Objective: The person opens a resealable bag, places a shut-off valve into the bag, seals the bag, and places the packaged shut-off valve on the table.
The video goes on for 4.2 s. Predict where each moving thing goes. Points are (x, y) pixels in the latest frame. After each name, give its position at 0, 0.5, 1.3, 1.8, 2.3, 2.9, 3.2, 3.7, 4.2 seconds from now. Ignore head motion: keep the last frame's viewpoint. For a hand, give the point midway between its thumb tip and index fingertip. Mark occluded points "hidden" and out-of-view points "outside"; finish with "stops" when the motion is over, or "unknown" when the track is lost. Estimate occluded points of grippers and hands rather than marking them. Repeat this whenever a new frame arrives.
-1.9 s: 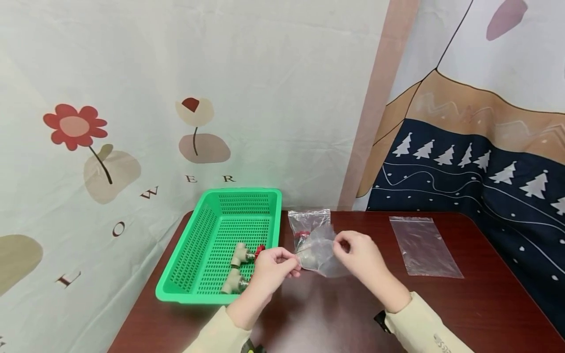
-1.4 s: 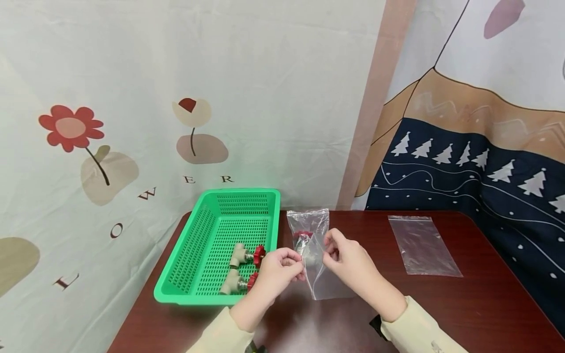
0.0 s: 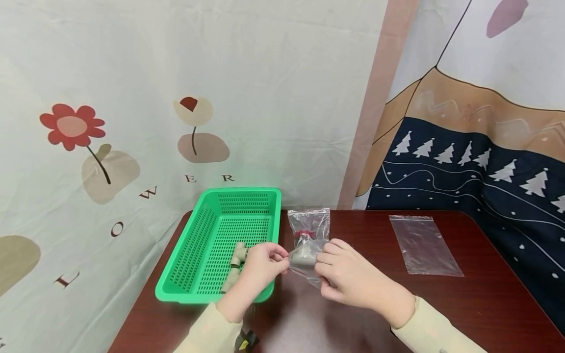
clear resealable plastic bag: (311, 264) (316, 271) (319, 262) (323, 249) (339, 246) (339, 247) (341, 249) (340, 253) (341, 254)
left hand: (280, 261) (287, 263) (290, 255) (293, 257) (254, 246) (241, 246) (245, 250) (241, 251) (236, 247)
right hand: (315, 278) (311, 266) (327, 285) (345, 256) (358, 248) stops

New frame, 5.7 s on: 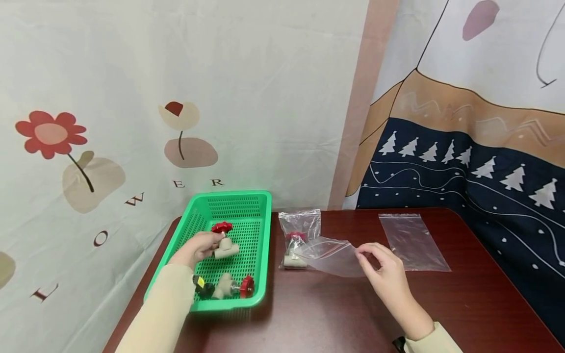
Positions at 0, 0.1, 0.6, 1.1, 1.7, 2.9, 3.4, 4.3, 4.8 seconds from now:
clear resealable plastic bag: (334, 258) (333, 258) (331, 255) (339, 238) (332, 238) (320, 249) (320, 249) (330, 258) (330, 258)
beige shut-off valve with red handwheel: hidden (224, 236) (220, 217) (234, 220) (254, 231) (277, 232) (279, 235) (288, 240) (292, 238)
right hand: (349, 254) (350, 254) (346, 252) (348, 242) (333, 246) (315, 253) stops

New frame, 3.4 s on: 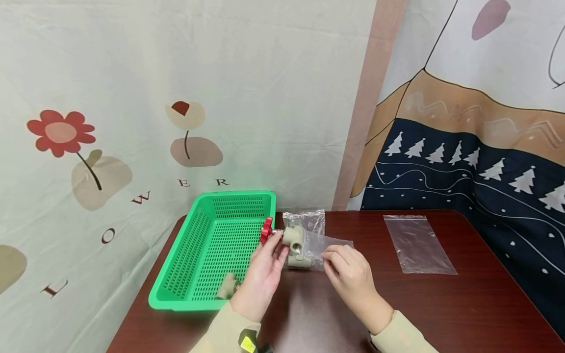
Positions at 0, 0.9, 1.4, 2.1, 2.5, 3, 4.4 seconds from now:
clear resealable plastic bag: (324, 250) (334, 259) (334, 259) (334, 257) (336, 255) (337, 251) (327, 257)
beige shut-off valve with red handwheel: (283, 235) (292, 240) (297, 238) (298, 242) (301, 242) (300, 248) (302, 243)
left hand: (270, 231) (275, 236) (278, 238) stops

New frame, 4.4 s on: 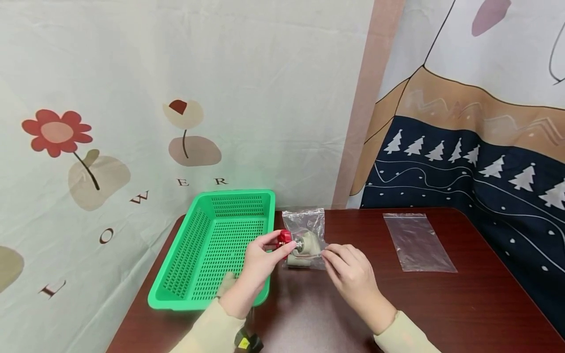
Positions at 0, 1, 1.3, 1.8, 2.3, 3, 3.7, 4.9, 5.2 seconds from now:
clear resealable plastic bag: (327, 256) (321, 261) (321, 265) (325, 276) (326, 275) (333, 264) (324, 253) (327, 259) (328, 263)
beige shut-off valve with red handwheel: (301, 242) (303, 249) (304, 251) (309, 268) (311, 267) (320, 260) (317, 254) stops
left hand: (280, 237) (289, 241) (289, 244) (295, 254) (297, 252) (294, 255) (289, 261) (297, 259) (300, 262)
right hand: (316, 255) (307, 251) (304, 254) (304, 259) (305, 254) (319, 237) (330, 228) stops

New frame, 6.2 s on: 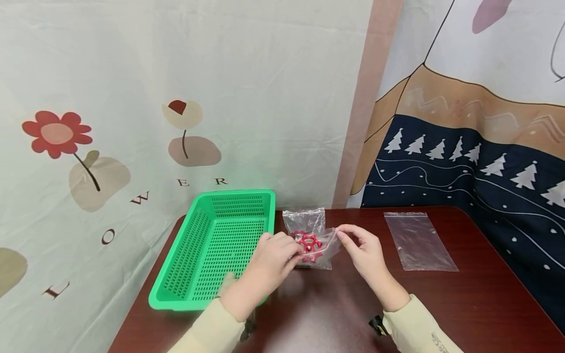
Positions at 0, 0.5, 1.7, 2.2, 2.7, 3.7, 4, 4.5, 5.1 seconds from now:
clear resealable plastic bag: (318, 248) (316, 259) (318, 261) (309, 274) (320, 259) (317, 276) (314, 275) (316, 277) (320, 276)
beige shut-off valve with red handwheel: (311, 250) (315, 269) (318, 270) (308, 283) (326, 267) (318, 283) (313, 281) (317, 284) (320, 283)
left hand: (297, 257) (298, 257) (296, 255) (294, 250) (295, 257) (314, 253) stops
right hand: (329, 232) (326, 234) (333, 240) (327, 247) (330, 239) (316, 252) stops

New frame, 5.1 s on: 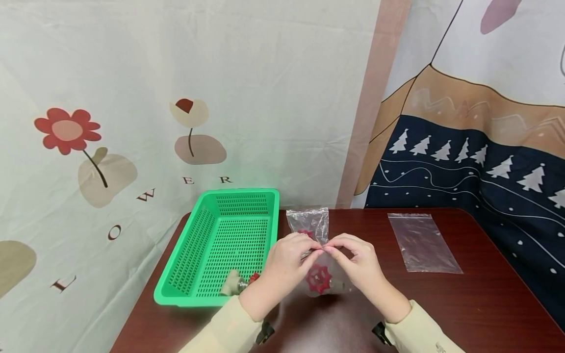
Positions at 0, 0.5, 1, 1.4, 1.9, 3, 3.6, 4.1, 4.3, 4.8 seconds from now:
left hand: (316, 252) (315, 252) (312, 254) (311, 254) (306, 256) (303, 262) (300, 260) (300, 259) (302, 260) (313, 254)
right hand: (317, 250) (317, 250) (319, 249) (319, 249) (325, 244) (328, 243) (332, 239) (332, 238) (330, 240) (323, 246)

